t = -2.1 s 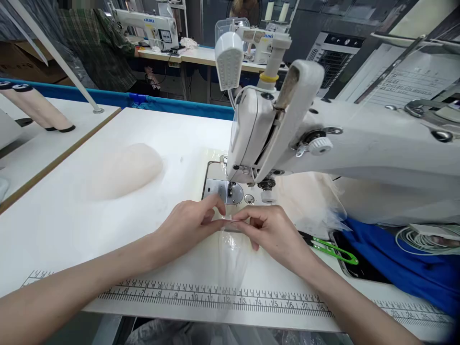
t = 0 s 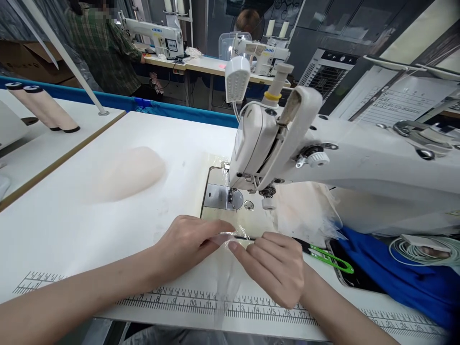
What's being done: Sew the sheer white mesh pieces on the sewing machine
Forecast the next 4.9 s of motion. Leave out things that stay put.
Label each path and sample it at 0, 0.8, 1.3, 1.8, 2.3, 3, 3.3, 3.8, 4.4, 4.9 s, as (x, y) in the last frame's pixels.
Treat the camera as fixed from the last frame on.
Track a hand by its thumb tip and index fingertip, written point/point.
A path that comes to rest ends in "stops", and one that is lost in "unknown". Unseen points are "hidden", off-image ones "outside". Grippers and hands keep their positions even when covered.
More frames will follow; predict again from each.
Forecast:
sheer white mesh piece: (229, 257) (227, 229) (232, 228) (232, 225) (232, 224) (232, 232) (232, 223) (235, 212) (232, 222) (232, 217)
left hand: (222, 232)/(229, 232) (222, 229)/(230, 225) (227, 226)/(233, 214) (229, 223)/(233, 209) (229, 222)/(233, 208) (209, 267)/(219, 249) (215, 220)/(219, 232) (231, 210)/(221, 221) (222, 241)/(234, 230) (223, 230)/(235, 219)
right hand: (242, 249)/(235, 258) (236, 209)/(234, 215) (237, 218)/(235, 206) (238, 212)/(236, 201) (239, 211)/(237, 199) (244, 246)/(237, 238) (245, 231)/(237, 228) (252, 210)/(242, 208) (246, 232)/(235, 233) (247, 221)/(236, 224)

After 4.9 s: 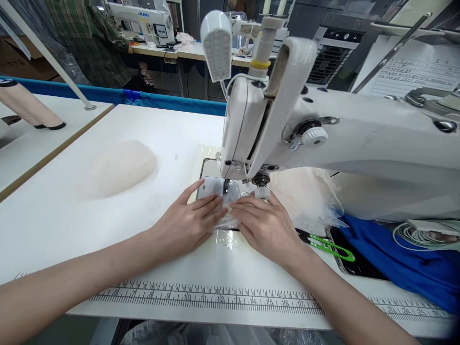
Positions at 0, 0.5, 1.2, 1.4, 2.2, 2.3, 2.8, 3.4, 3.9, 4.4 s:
sheer white mesh piece: (226, 209) (227, 202) (225, 202) (226, 204) (224, 198) (225, 197) (223, 192) (223, 191) (220, 197) (221, 202)
left hand: (217, 223)/(230, 211) (217, 209)/(229, 198) (219, 216)/(229, 207) (217, 220)/(228, 211) (215, 208)/(225, 203) (215, 207)/(225, 203) (215, 202)/(226, 198) (216, 202)/(225, 196) (206, 193)/(217, 190) (205, 199)/(218, 198)
right hand: (241, 213)/(231, 217) (240, 202)/(231, 200) (237, 211)/(229, 214) (236, 213)/(229, 215) (237, 206)/(231, 209) (238, 205)/(231, 207) (240, 202)/(230, 201) (241, 200)/(229, 198) (246, 210)/(223, 207) (242, 214)/(223, 216)

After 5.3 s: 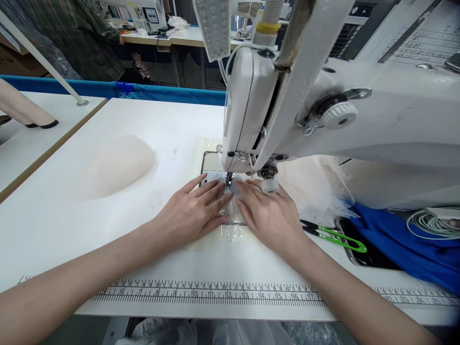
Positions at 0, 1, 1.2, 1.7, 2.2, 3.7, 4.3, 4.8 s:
sheer white mesh piece: (232, 198) (231, 200) (229, 203) (228, 203) (228, 202) (226, 194) (226, 190) (222, 184)
left hand: (228, 216)/(232, 195) (231, 230)/(232, 193) (222, 218)/(228, 208) (217, 213)/(227, 199) (215, 210)/(228, 198) (226, 214)/(228, 195) (226, 204)/(228, 187) (222, 202)/(221, 187)
right hand: (242, 198)/(238, 184) (241, 204)/(236, 196) (231, 228)/(236, 217) (239, 216)/(232, 219) (238, 215)/(231, 218) (233, 207)/(230, 200) (234, 202)/(231, 191) (238, 202)/(234, 191)

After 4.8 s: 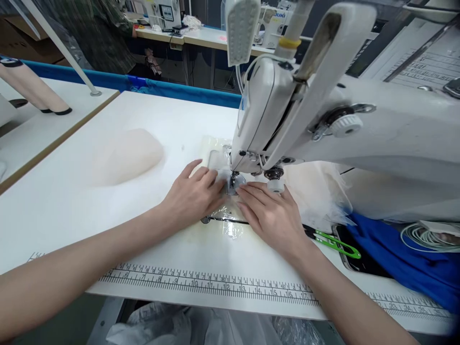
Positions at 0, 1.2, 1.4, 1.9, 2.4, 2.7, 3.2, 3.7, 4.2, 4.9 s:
sheer white mesh piece: (227, 182) (217, 209) (219, 204) (221, 208) (220, 214) (221, 216) (220, 216) (222, 217) (221, 226) (224, 207)
left hand: (227, 200)/(226, 186) (227, 218)/(230, 201) (211, 207)/(228, 202) (228, 215)/(217, 210) (223, 204)/(234, 207) (223, 203)/(231, 206) (221, 202)/(231, 203) (225, 203)/(230, 206) (228, 215)/(233, 215) (222, 209)/(228, 179)
right hand: (242, 201)/(238, 190) (226, 212)/(231, 207) (234, 212)/(236, 198) (233, 208)/(236, 206) (234, 209)/(237, 207) (237, 210)/(234, 209) (236, 212)/(232, 210) (239, 209)/(233, 212) (243, 233)/(236, 231) (237, 199)/(234, 204)

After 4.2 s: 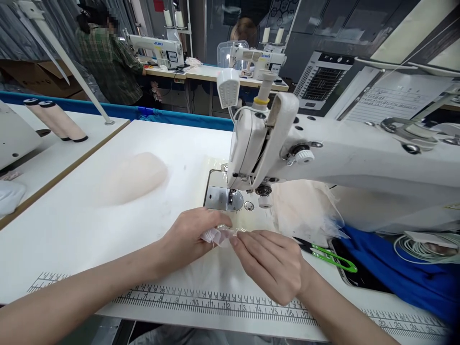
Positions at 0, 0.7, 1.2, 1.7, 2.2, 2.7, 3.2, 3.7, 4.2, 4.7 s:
sheer white mesh piece: (220, 240) (223, 223) (230, 222) (230, 221) (231, 220) (232, 219) (229, 217) (229, 211) (230, 218) (230, 214)
left hand: (226, 230)/(230, 228) (221, 225)/(225, 196) (225, 228)/(234, 220) (227, 217)/(237, 210) (227, 216)/(236, 208) (228, 215)/(235, 206) (209, 218)/(216, 228) (228, 215)/(228, 212) (224, 229)/(232, 222) (221, 228)/(233, 222)
right hand: (240, 246)/(234, 244) (234, 214)/(232, 219) (241, 212)/(233, 212) (240, 221)/(235, 210) (242, 219)/(235, 209) (242, 217)/(236, 208) (239, 221)/(233, 219) (243, 209)/(237, 209) (239, 223)/(234, 224) (241, 222)/(231, 226)

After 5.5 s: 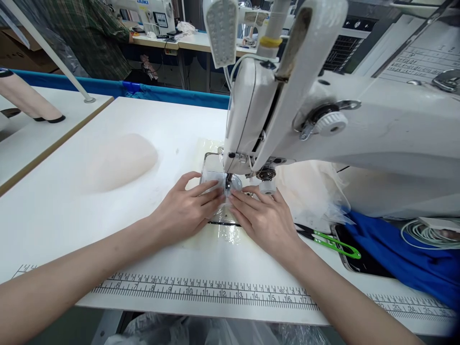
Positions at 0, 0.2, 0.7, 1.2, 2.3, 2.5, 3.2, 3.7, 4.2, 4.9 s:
left hand: (214, 206)/(230, 202) (214, 204)/(230, 199) (216, 200)/(229, 196) (216, 195)/(229, 192) (207, 192)/(219, 194) (211, 197)/(226, 192) (210, 203)/(228, 196) stops
right hand: (233, 206)/(230, 199) (234, 205)/(230, 199) (234, 200)/(232, 194) (234, 199)/(233, 189) (228, 216)/(223, 216) (231, 209)/(230, 207) (237, 201)/(234, 190) (237, 201)/(234, 190) (233, 214)/(228, 205) (234, 211)/(230, 205)

